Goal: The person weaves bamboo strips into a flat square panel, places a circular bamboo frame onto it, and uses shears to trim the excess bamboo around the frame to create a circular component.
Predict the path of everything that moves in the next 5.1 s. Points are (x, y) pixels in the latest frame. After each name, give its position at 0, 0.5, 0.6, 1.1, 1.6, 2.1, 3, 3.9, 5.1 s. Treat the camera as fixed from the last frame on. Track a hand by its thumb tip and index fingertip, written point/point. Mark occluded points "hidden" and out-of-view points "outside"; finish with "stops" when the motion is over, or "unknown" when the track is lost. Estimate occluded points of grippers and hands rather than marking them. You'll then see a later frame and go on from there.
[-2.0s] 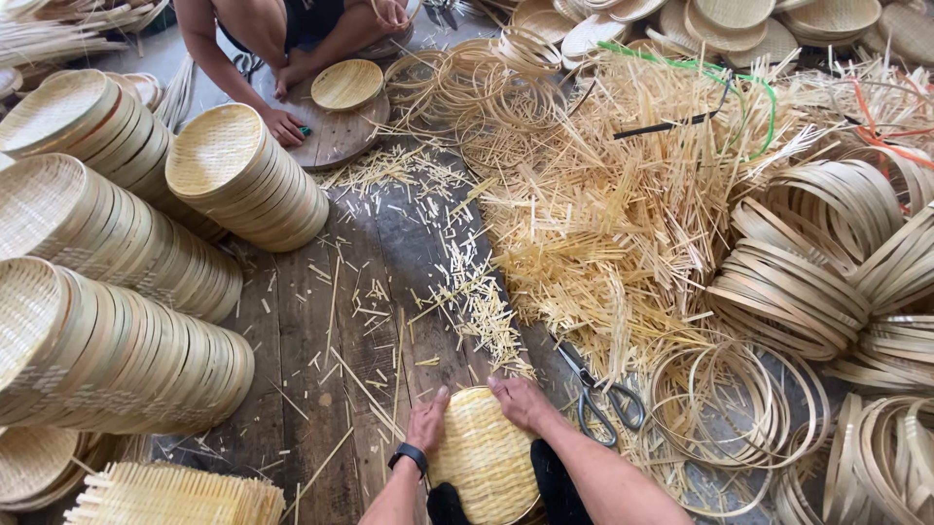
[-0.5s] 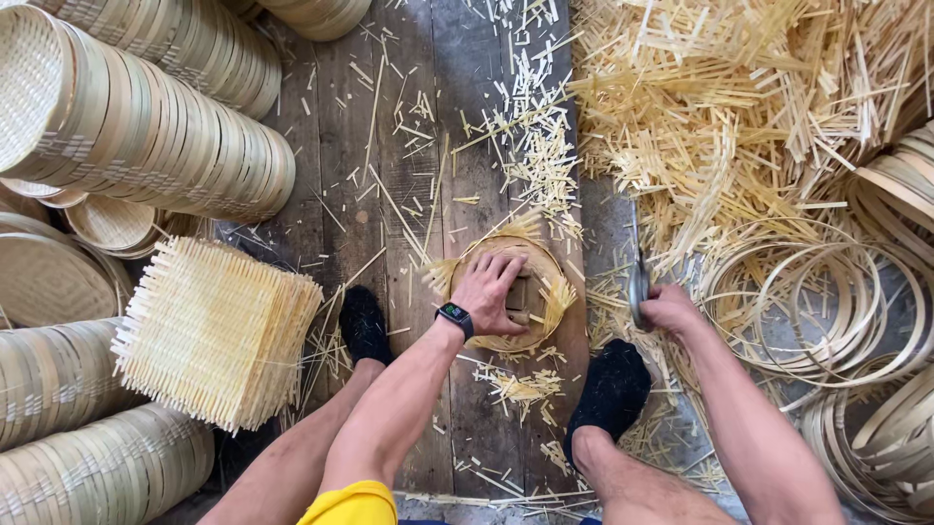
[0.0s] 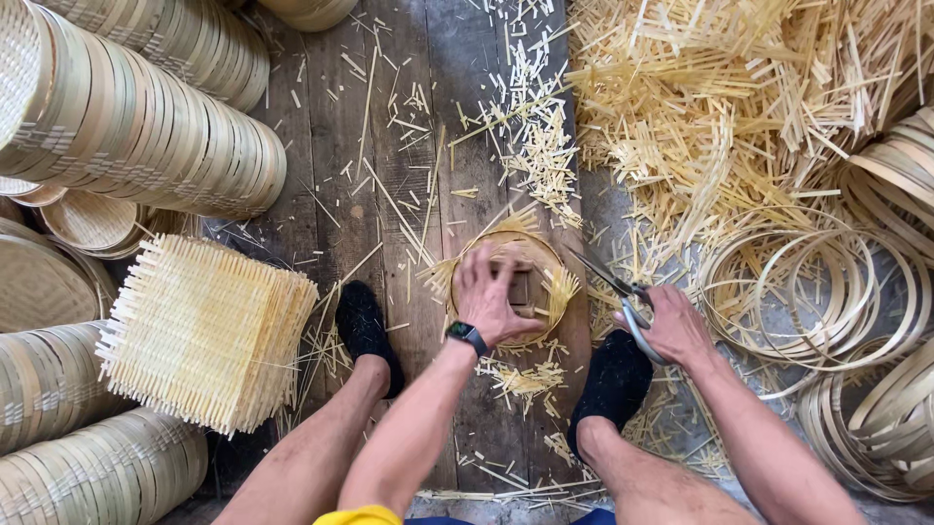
large metal shears: (623, 290) (602, 273) (594, 267) (587, 262) (587, 262) (595, 261) (598, 265) (595, 264) (582, 260)
left hand: (542, 317)/(501, 241) (538, 311)/(495, 244) (539, 315)/(504, 246) (527, 324)/(525, 252) (526, 328)/(522, 257) (535, 323)/(540, 273) (545, 308)/(501, 263) (524, 329)/(522, 260) (534, 332)/(543, 291)
right hand: (614, 318)/(647, 294) (618, 288)/(638, 277) (605, 283)/(631, 270) (611, 273)/(626, 265) (626, 264)/(633, 262) (624, 275)/(641, 265) (625, 279)/(644, 268) (623, 275)/(640, 266) (602, 275)/(625, 267)

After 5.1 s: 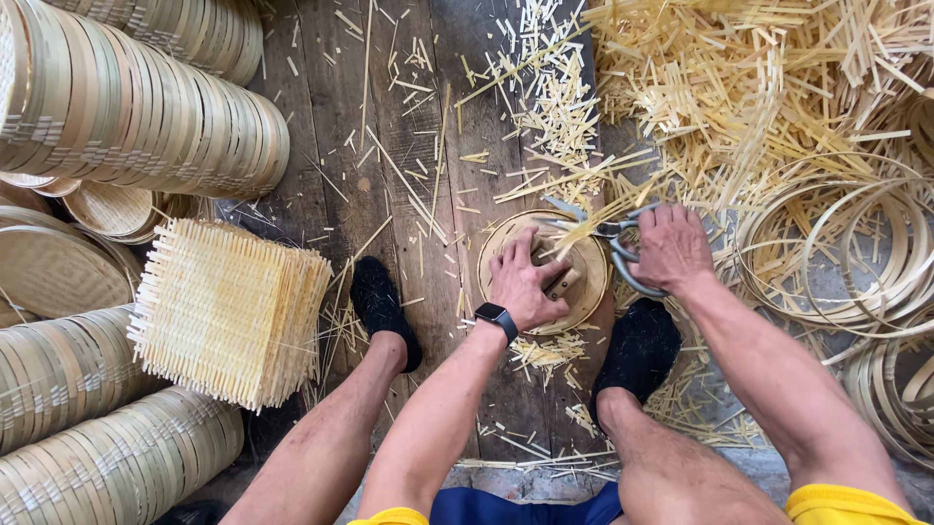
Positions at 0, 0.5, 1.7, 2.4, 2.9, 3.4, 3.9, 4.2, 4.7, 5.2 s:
large metal shears: (610, 230) (608, 234) (683, 168) stops
round wooden mold with block handle: (547, 273) (545, 281) (551, 291) (550, 286) (543, 262) (540, 259) (569, 263) (549, 270) (561, 267) (560, 272)
round woven bamboo tray: (543, 273) (539, 276) (553, 283) (549, 289) (544, 264) (540, 262) (546, 250) (540, 244) (547, 247) (541, 252)
left hand: (558, 309)/(567, 266) (537, 322)/(562, 288) (560, 225)/(550, 217) (498, 274)/(494, 271) (509, 306)/(502, 299) (527, 311)/(527, 314) (529, 305)/(514, 266) (529, 236)/(524, 227) (506, 268)/(512, 244) (512, 265)/(511, 243)
right hand: (633, 244)/(659, 234) (641, 245)/(658, 239) (600, 268)/(610, 269) (637, 286)/(640, 281) (603, 294)/(600, 292) (596, 290)/(600, 290) (558, 284)/(602, 245) (520, 316)/(583, 254) (536, 299)/(595, 252) (554, 300)/(592, 257)

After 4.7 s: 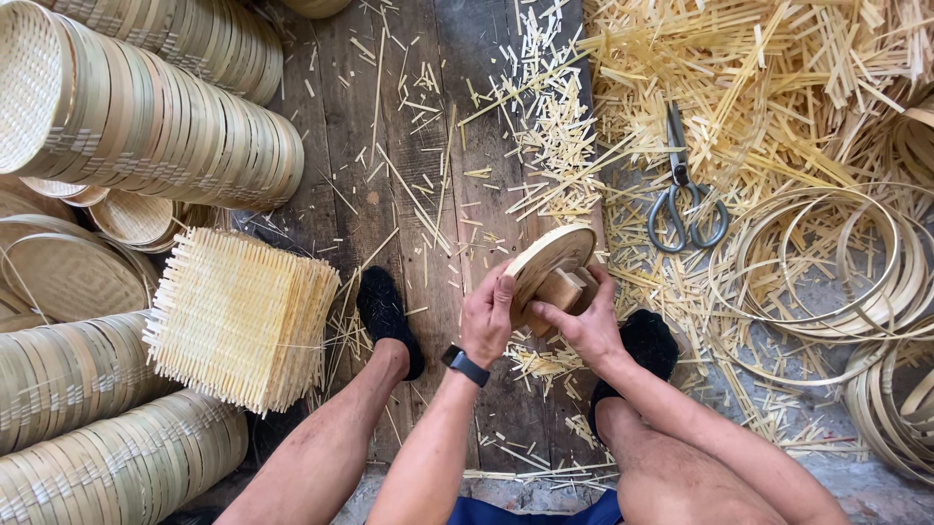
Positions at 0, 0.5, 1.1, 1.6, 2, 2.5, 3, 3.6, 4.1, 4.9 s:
round wooden mold with block handle: (559, 281) (558, 286) (624, 278) (557, 275) (526, 271) (536, 254) (538, 255) (536, 249) hidden hidden
round woven bamboo tray: (544, 260) (538, 265) (497, 224) outside stops
square woven bamboo panel: (223, 319) (223, 319) (223, 319) (223, 319) (223, 319) (207, 329) (207, 331) (216, 315) (519, 257) (539, 258)
square woven bamboo panel: hidden hidden hidden hidden hidden hidden hidden (256, 260) (275, 294) (275, 294)
left hand: (506, 280)/(512, 258) (512, 278)/(510, 258) (449, 262)/(439, 255) (503, 274)/(502, 267) (337, 295)/(277, 251) (256, 352)/(233, 344) (235, 350)/(231, 336) (254, 312)/(251, 301) (486, 335)/(504, 320) (481, 275)/(471, 269)
right hand: (535, 312)/(592, 268) (552, 313)/(589, 272) (639, 299)/(633, 268) (622, 270)/(585, 265) (592, 296)/(584, 301) (593, 291)/(590, 293) (594, 292)/(592, 297) (592, 291)/(591, 292) (631, 256)/(598, 259) (595, 256)/(609, 249)

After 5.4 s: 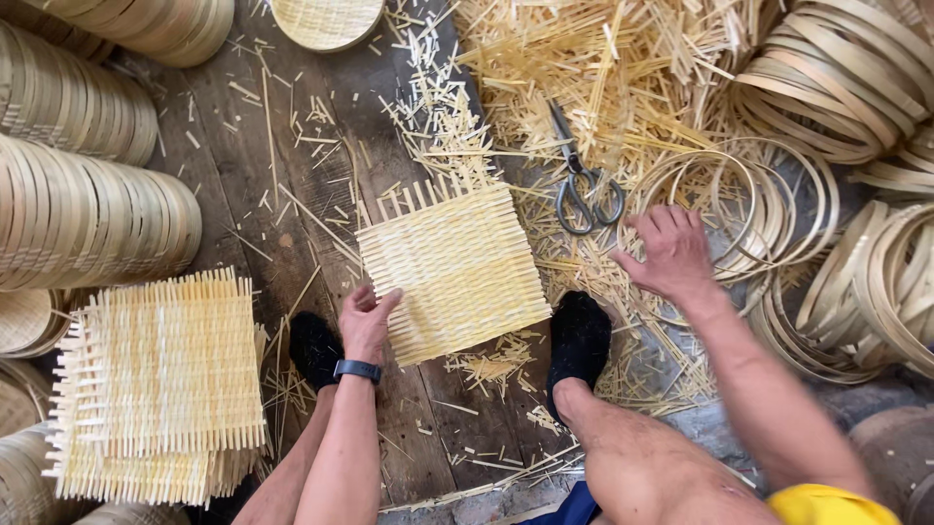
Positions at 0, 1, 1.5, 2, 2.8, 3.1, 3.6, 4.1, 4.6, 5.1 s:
circular bamboo frame ring: hidden (579, 513) (516, 459) (395, 301) (425, 326) (434, 339) (412, 265) (436, 263) (459, 261) (458, 257)
left hand: (398, 294)/(365, 287) (402, 338)/(475, 379) (344, 316)/(417, 358) (274, 288)/(308, 290) (302, 288)/(328, 309) (332, 286)/(344, 313) (301, 278)/(326, 306) (341, 280)/(360, 272) (402, 282)/(392, 273) (398, 275)/(387, 270)
right hand: (616, 255)/(633, 225) (479, 429)/(479, 411) (405, 387)/(392, 374) (429, 432)/(435, 418) (497, 245)/(477, 273) (494, 253)/(495, 289) (516, 239)/(509, 291) (508, 238)/(507, 222) (517, 241)/(518, 227) (516, 237)/(518, 223)

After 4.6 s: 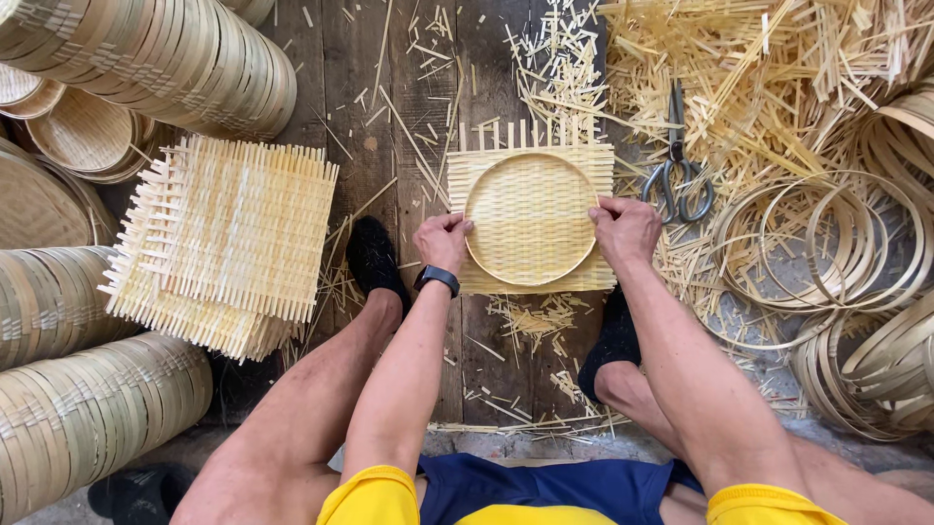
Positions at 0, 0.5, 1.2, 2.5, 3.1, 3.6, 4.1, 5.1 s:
large metal shears: (676, 157) (676, 157) (676, 157) (676, 157) (676, 157) (676, 157) (676, 157) (630, 184)
square woven bamboo panel: (530, 216) (530, 216) (530, 216) (527, 214) (525, 225) (524, 229) (520, 231) (511, 230)
circular bamboo frame ring: (531, 217) (530, 214) (530, 218) (527, 218) (524, 227) (524, 230) (520, 232) (508, 234)
left hand: (467, 224)/(460, 214) (466, 217)/(456, 209) (466, 224)/(458, 218) (523, 158)/(520, 158) (520, 157)/(514, 169) (503, 162)/(489, 193) (485, 151)/(491, 179) (541, 247)/(488, 202)
right hand: (595, 211)/(599, 198) (596, 207)/(601, 195) (591, 214)/(599, 202) (536, 173)/(535, 150) (544, 166)/(547, 177) (557, 160)/(564, 197) (599, 159)/(599, 159) (638, 233)/(654, 212)

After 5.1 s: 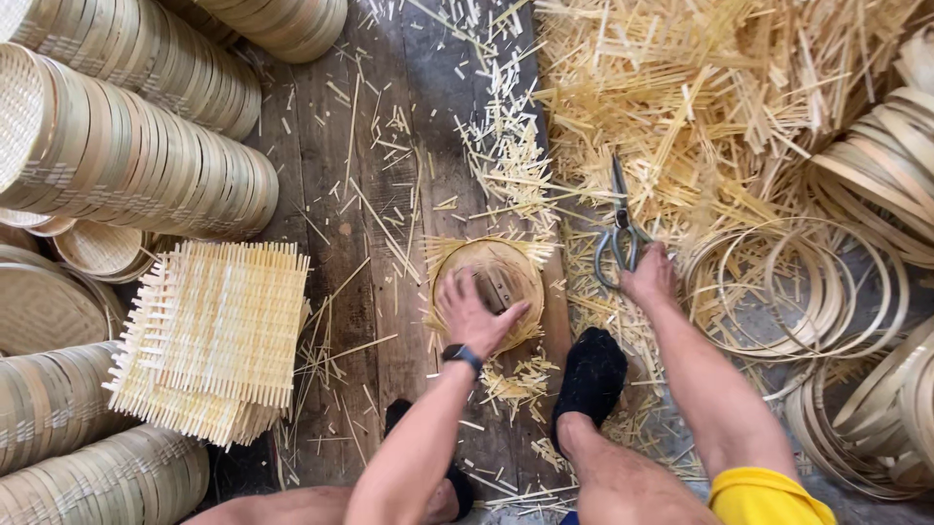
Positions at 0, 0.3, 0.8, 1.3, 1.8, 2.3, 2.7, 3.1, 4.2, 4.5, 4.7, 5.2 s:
large metal shears: (622, 225) (622, 273) (615, 293) (586, 286) (591, 275) (580, 269) (586, 271) (585, 272) (586, 283) (599, 290) (583, 278) (608, 286)
round wooden mold with block handle: (493, 289) (499, 290) (501, 301) (507, 295) (517, 298) (514, 311) (508, 294) stops
square woven bamboo panel: (489, 292) (495, 291) (496, 303) (502, 301) (510, 301) (509, 309) (506, 302) stops
circular bamboo frame ring: (487, 295) (494, 293) (495, 305) (503, 301) (510, 301) (509, 309) (506, 302) stops
left hand: (521, 306)/(466, 265) (517, 314)/(483, 254) (522, 316)/(479, 258) (535, 310)/(481, 262) (534, 321)/(508, 261) (519, 342)/(525, 274) (540, 288)/(481, 276) (542, 303)/(493, 271) (538, 298)/(496, 268) (539, 290)/(494, 271) stops
right hand: (629, 278)/(645, 254) (607, 324)/(618, 310) (606, 318)/(637, 307) (612, 300)/(627, 299) (607, 292)/(636, 281) (600, 283)/(622, 265) (599, 285)/(627, 274) (615, 280)/(632, 280) (592, 313)/(628, 284) (608, 319)/(643, 299) (590, 301)/(622, 288) (613, 313)/(646, 291)

